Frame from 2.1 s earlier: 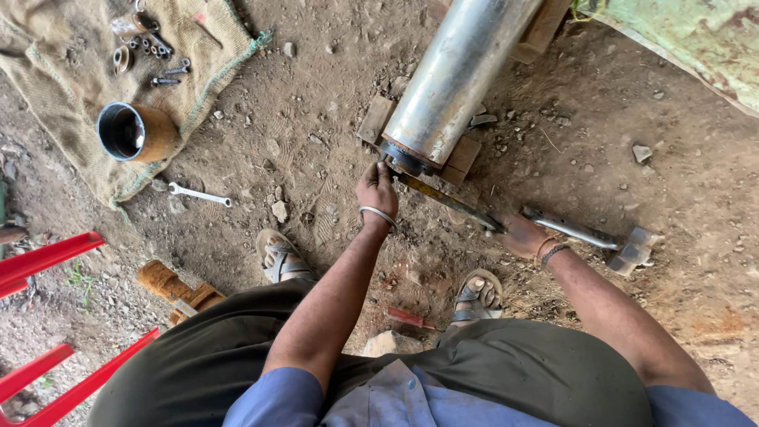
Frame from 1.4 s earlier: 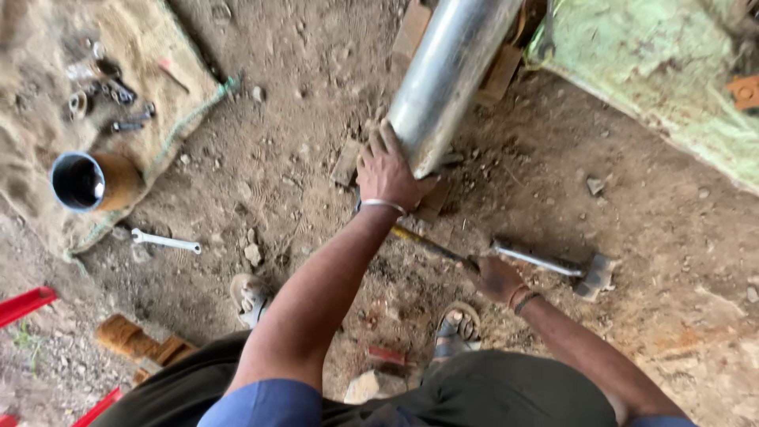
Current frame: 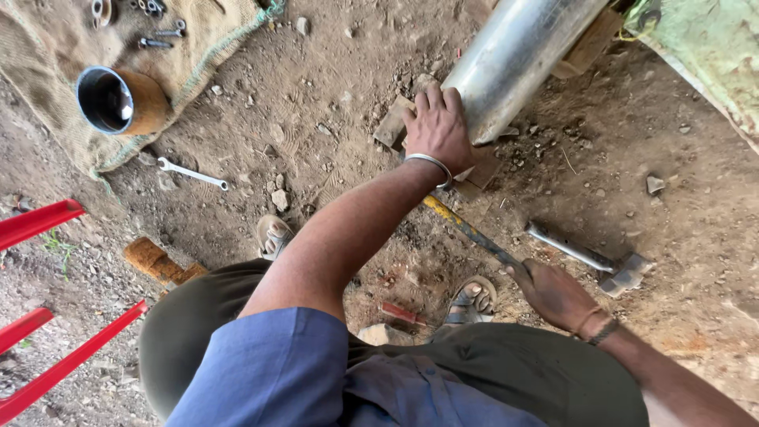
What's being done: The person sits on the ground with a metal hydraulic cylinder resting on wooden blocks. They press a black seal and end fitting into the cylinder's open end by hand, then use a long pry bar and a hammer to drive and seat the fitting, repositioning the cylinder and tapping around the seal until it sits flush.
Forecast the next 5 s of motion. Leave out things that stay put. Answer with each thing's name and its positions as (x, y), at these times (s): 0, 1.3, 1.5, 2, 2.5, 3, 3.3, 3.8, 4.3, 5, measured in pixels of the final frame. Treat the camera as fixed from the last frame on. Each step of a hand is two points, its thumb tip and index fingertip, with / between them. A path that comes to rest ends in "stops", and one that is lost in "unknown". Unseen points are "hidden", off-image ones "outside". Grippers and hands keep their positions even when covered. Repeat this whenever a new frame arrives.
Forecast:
metal pipe with worn yellow paint: (474, 235) (319, 301) (315, 187) (312, 101) (348, 124) (343, 106) (345, 116) (312, 72) (389, 215) (483, 330)
black L-shaped hex key: hidden (256, 247) (320, 218) (387, 186) (420, 170) (400, 164) (412, 172) (399, 143) (414, 148) (426, 204)
left hand: (483, 150)/(447, 99) (375, 88)/(366, 95) (193, 327)/(187, 286) (272, 345)/(281, 318) (252, 363)/(267, 342) (223, 393)/(245, 385) (292, 195)/(279, 196) (405, 148)/(410, 155) (418, 152)/(424, 154) (417, 217)/(428, 205)
right hand: (513, 271)/(525, 282) (363, 396)/(365, 282) (169, 164)/(158, 104) (209, 61)/(234, 31) (299, 120)/(306, 85) (280, 58)/(286, 62) (294, 84)/(310, 95) (304, 63)/(315, 63) (406, 258)/(403, 247) (478, 343)/(478, 328)

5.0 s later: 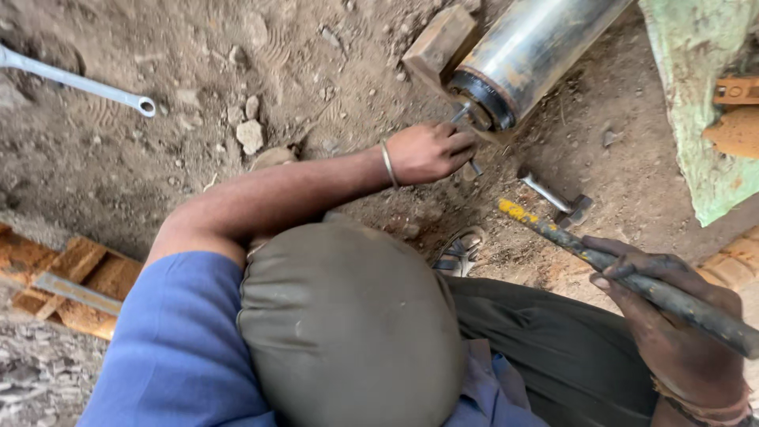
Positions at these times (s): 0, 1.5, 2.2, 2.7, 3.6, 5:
metal pipe with worn yellow paint: (617, 270) (500, 189) (514, 194) (517, 163) (717, 242) (549, 177)
black L-shaped hex key: (466, 145) (484, 140) (487, 134) (490, 133) (496, 139) (482, 115)
left hand: (453, 160)/(469, 146) (482, 127)/(470, 103) (478, 113)/(478, 122) (479, 108)/(483, 114) (491, 105)/(495, 113) (482, 103)/(476, 139)
right hand: (605, 284)/(613, 269) (496, 159)/(493, 154) (510, 156)/(507, 155) (502, 166)/(516, 178) (583, 210)/(593, 198) (509, 181)/(525, 162)

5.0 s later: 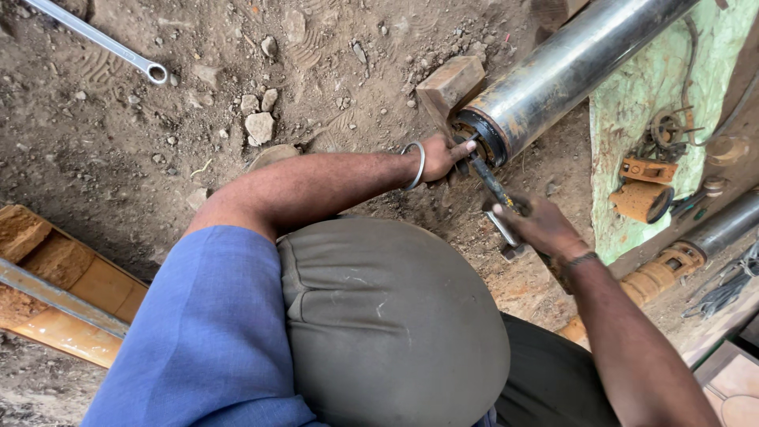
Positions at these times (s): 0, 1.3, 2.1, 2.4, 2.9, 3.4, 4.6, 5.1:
metal pipe with worn yellow paint: (516, 216) (424, 39) (450, 22) (678, 121) (549, 86) outside hidden hidden
black L-shaped hex key: (473, 154) (467, 131) (443, 100) (513, 141) (390, 155) (436, 183) (447, 152) (468, 176)
left hand: (475, 144)/(461, 174) (426, 248)/(408, 247) (405, 236)/(401, 226) (461, 189)/(468, 159) (407, 133)/(401, 147) (421, 183)/(428, 180) (445, 152)/(442, 147) (452, 173)/(463, 166)
right hand: (492, 214)/(501, 201) (354, 76)/(436, 28) outside outside/(712, 120) (616, 27)/(576, 27) (434, 199)/(437, 184) (437, 178)/(447, 172) (500, 173)/(486, 164)

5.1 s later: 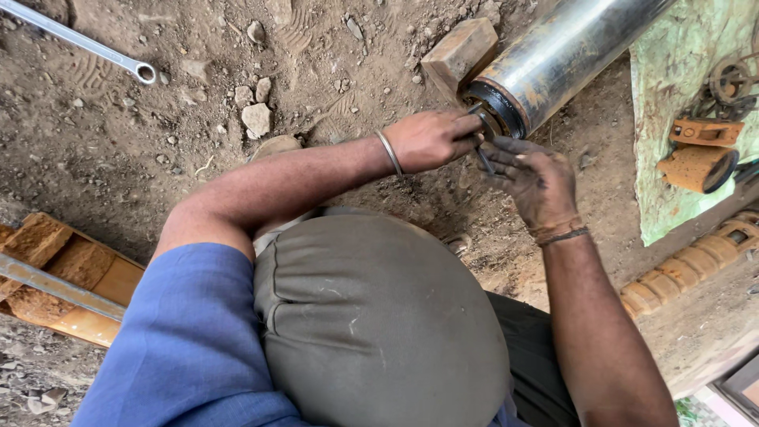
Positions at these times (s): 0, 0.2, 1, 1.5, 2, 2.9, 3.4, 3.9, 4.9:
black L-shaped hex key: (482, 154) (481, 145) (477, 136) (479, 135) (479, 133) (476, 137) (478, 140) (490, 139) (463, 120)
left hand: (464, 151)/(476, 143) (475, 155)/(478, 143) (474, 131)/(463, 107) (482, 128)/(472, 130) (484, 126)/(473, 127) (478, 126)/(470, 125) (474, 119)/(472, 121) (486, 118)/(484, 134) (454, 119)/(460, 135)
right hand: (516, 149)/(501, 139) (486, 170)/(489, 159) (487, 159)/(493, 151) (483, 153)/(486, 150) (483, 156)/(481, 151) (480, 159)/(483, 153) (483, 164)/(483, 160) (502, 163)/(497, 170) (471, 120)/(508, 99)

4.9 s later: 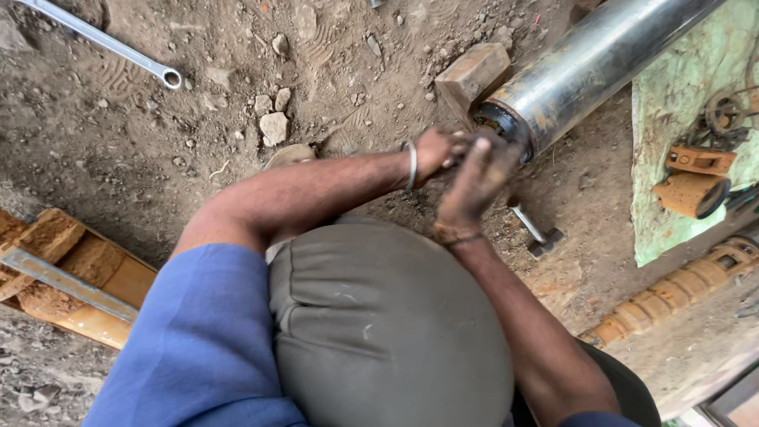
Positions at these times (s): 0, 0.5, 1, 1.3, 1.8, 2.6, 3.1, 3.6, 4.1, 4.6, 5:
black L-shaped hex key: (472, 140) (471, 123) (486, 144) (496, 155) (494, 159) (475, 136) (497, 157) (516, 116) (470, 113) (473, 134) (505, 150)
left hand: (462, 137)/(467, 153) (419, 218)/(410, 223) (422, 209)/(414, 207) (420, 195)/(412, 195) (419, 193)/(412, 192) (403, 207)/(393, 204) (408, 206)/(399, 202) (408, 202)/(398, 200) (401, 211)/(394, 206) (407, 214)/(398, 210) (408, 207)/(398, 205)
right hand: (482, 141)/(517, 123) (433, 138)/(460, 88) (493, 173)/(488, 161) (520, 189)/(510, 173) (529, 193)/(503, 186) (451, 146)/(437, 118) (510, 197)/(502, 187) (515, 102)/(518, 96) (387, 114)/(396, 92) (448, 165)/(461, 125) (521, 180)/(518, 168)

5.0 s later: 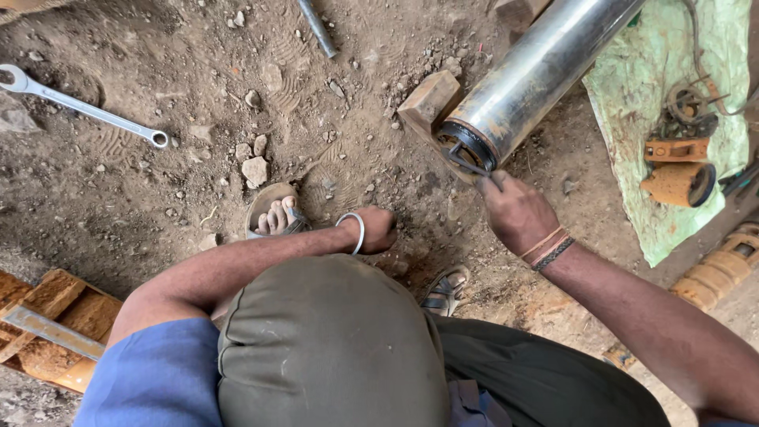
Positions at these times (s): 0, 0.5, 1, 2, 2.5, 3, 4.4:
black L-shaped hex key: (468, 165) (442, 150) (464, 172) (468, 172) (437, 153) (435, 154) (437, 166)
left hand: (392, 234)/(383, 234) (388, 240)/(383, 236) (390, 238)/(384, 235) (390, 242)/(382, 238) (389, 240)/(383, 235) (413, 176)/(410, 156) (417, 194)/(416, 174)
right hand: (489, 190)/(485, 180) (402, 168)/(398, 147) (445, 215)/(466, 202) (464, 217)/(475, 207) (388, 181)/(407, 153) (500, 333)/(498, 279) (510, 338)/(513, 276)

